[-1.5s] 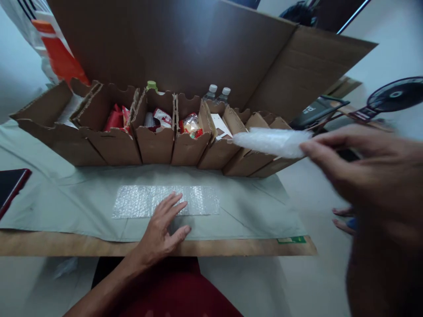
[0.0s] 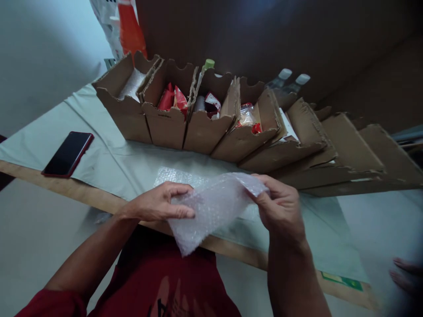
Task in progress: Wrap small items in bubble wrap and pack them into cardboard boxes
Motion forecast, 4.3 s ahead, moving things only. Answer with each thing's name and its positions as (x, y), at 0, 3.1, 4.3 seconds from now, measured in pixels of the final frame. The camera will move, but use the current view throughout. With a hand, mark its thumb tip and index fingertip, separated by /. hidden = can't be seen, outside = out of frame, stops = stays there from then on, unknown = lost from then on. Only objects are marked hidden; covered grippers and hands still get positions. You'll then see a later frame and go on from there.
clear bubble wrap sheet: (210, 208) (213, 231) (213, 231)
clear bubble wrap sheet: hidden (343, 148) (198, 205)
left hand: (197, 210)/(200, 205) (203, 208)/(210, 192) (200, 209)/(194, 201)
right hand: (243, 186)/(236, 185) outside (222, 207)/(215, 186)

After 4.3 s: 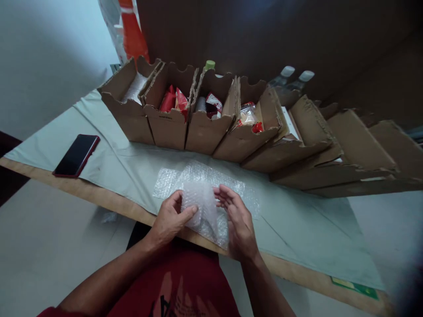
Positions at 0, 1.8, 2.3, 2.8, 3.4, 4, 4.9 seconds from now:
clear bubble wrap sheet: (200, 203) (228, 191) (228, 191) (228, 191) (228, 191) (228, 191) hidden
clear bubble wrap sheet: hidden hidden hidden hidden (301, 117) (200, 205) (229, 187)
left hand: (201, 207)/(196, 199) (200, 214)/(213, 199) (201, 213)/(214, 198) (203, 215)/(214, 198) (205, 208)/(215, 187) (198, 211)/(189, 180) (181, 167)/(181, 155)

